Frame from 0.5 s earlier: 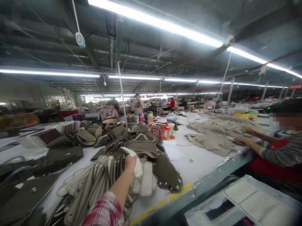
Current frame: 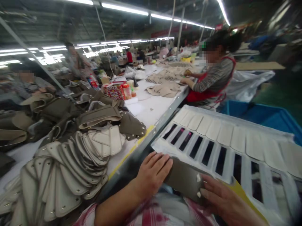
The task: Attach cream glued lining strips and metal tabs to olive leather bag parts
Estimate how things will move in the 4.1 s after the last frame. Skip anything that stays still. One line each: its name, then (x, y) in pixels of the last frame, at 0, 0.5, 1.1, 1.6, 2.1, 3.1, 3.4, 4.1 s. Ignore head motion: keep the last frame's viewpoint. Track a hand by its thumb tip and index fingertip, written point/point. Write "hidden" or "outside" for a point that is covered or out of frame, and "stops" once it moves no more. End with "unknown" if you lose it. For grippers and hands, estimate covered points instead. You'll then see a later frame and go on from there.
olive and cream leather panel with metal tabs: (184, 178) (178, 190) (184, 172) (185, 173) (181, 168) (180, 171) (179, 168) (183, 172)
left hand: (166, 174)/(174, 162) (154, 172)/(155, 162) (164, 161)/(159, 164) (159, 156)/(155, 161) (157, 155)/(153, 159) (156, 156)/(152, 160) (158, 156)/(157, 152) (211, 198)/(211, 177)
right hand: (201, 187)/(191, 174) (222, 201)/(215, 198) (218, 182)/(224, 193) (214, 185)/(216, 195) unknown

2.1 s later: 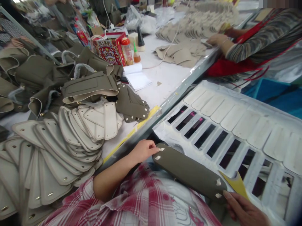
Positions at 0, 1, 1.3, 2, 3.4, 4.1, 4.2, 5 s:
left hand: (160, 149)/(155, 153) (159, 150)/(153, 153) (161, 150)/(161, 144) (220, 208)/(226, 184) (222, 210)/(226, 186) (223, 209)/(235, 192) (223, 210)/(232, 198) (221, 206)/(226, 196)

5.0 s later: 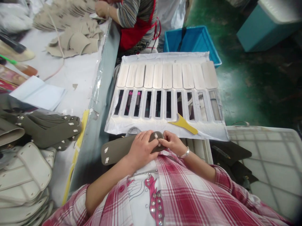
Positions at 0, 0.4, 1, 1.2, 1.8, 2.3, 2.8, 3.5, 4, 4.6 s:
olive and cream leather panel with metal tabs: (133, 147) (129, 151) (122, 149) (121, 149) (115, 151) (119, 150) (119, 150) (122, 149) (121, 150) (119, 150)
left hand: (158, 152)/(158, 142) (104, 153)/(100, 146) (95, 154)/(97, 160) (95, 153)/(96, 159) (92, 153)/(94, 159) (88, 150)/(89, 158) (87, 152)/(88, 159) (96, 155)/(96, 162) (95, 154)/(95, 161) (95, 155)/(94, 161)
right hand: (158, 139)/(165, 140) (153, 143)/(158, 129) (112, 160)/(107, 141) (111, 160)/(107, 141) (112, 162)/(102, 142) (131, 160)/(125, 137) (132, 159)/(127, 135) (132, 157)/(127, 138) (131, 156)/(127, 137) (129, 157)/(125, 138)

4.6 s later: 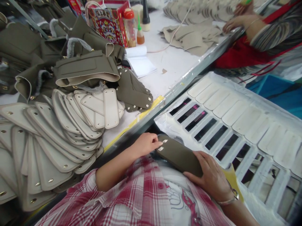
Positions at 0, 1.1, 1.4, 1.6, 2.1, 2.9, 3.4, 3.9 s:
left hand: (162, 143)/(156, 147) (161, 144)/(159, 138) (161, 143)/(164, 136) (161, 142)/(164, 135) (162, 140)/(164, 135) (165, 143)/(165, 137) stops
right hand: (185, 171)/(193, 152) (166, 159)/(172, 140) (160, 153)/(167, 137) (160, 152)/(166, 135) (158, 152)/(165, 134) (159, 151)/(166, 136) (161, 155)/(169, 135) (166, 157)/(173, 137)

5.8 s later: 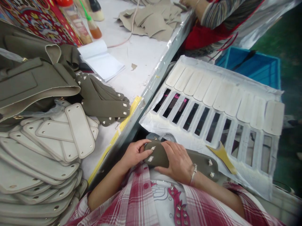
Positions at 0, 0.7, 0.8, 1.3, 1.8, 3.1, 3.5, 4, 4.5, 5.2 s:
olive and cream leather panel with metal tabs: (179, 161) (184, 166) (184, 165) (186, 165) (186, 167) (188, 167) (186, 169) (185, 168) (186, 163) (185, 164)
left hand: (152, 151)/(152, 143) (156, 155)/(153, 145) (156, 156)/(153, 144) (188, 181)/(191, 154) (191, 184)/(196, 156) (221, 197)/(223, 166) (216, 190)/(224, 167) (210, 192)/(213, 160) (211, 182)/(212, 159) (211, 185)/(211, 159)
right hand: (157, 167)/(161, 145) (186, 178)/(184, 150) (197, 164)/(195, 146) (198, 166)/(196, 149) (265, 154)/(243, 129) (220, 178)/(210, 166) (225, 195)/(219, 168) (226, 190)/(219, 167) (217, 170)/(214, 159) (223, 170)/(228, 176)

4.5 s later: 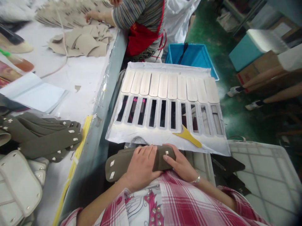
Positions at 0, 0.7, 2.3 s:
right hand: (165, 155)/(164, 146) (169, 153)/(174, 156) (171, 159)/(176, 157)

